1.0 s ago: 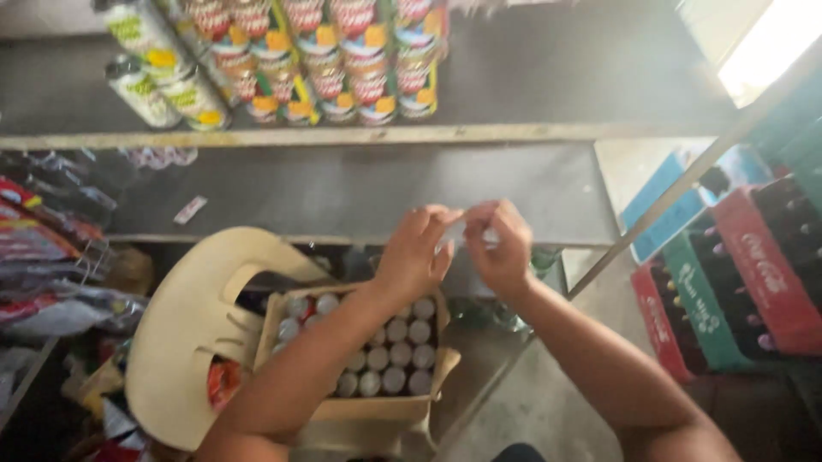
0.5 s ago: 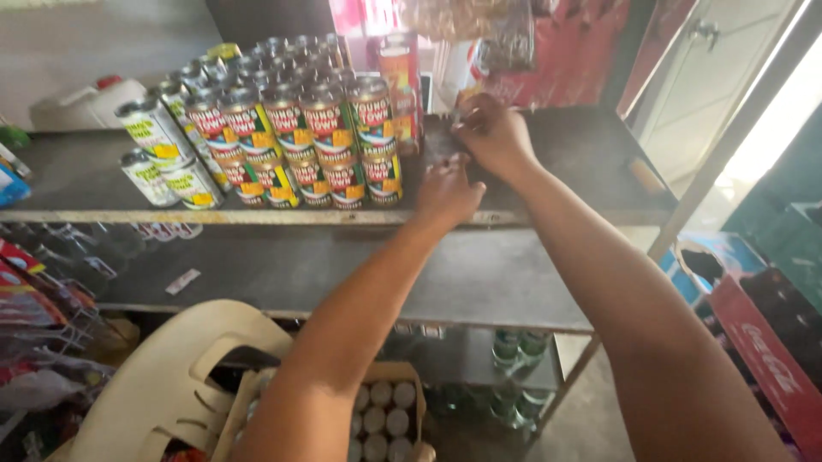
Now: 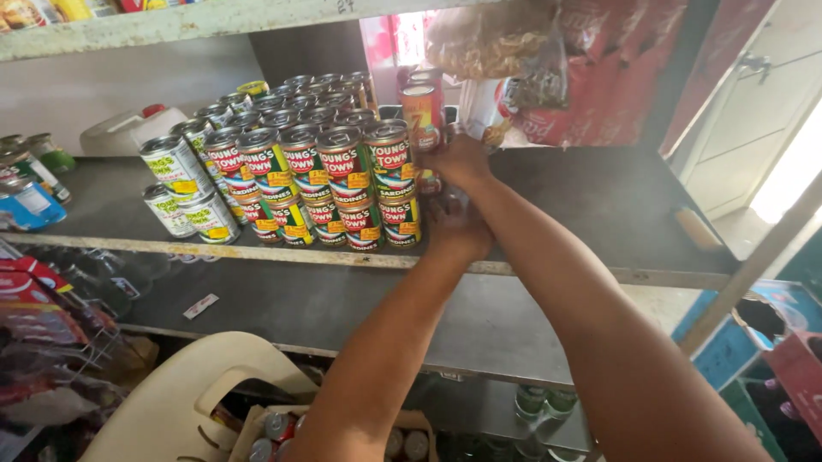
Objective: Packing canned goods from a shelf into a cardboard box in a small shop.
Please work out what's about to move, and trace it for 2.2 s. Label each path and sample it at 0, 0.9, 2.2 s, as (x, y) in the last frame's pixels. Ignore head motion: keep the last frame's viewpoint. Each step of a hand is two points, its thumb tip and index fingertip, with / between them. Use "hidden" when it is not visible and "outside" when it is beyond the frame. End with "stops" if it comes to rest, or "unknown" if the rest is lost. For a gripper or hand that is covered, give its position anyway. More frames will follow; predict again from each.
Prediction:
orange-red labeled can: (420, 118) (497, 132) (451, 454)
orange-red labeled can: (429, 180) (482, 192) outside
left hand: (499, 227)/(480, 190) (494, 213)/(480, 197) outside/(408, 441)
right hand: (414, 160)/(442, 134) (475, 171)/(498, 163) outside/(454, 451)

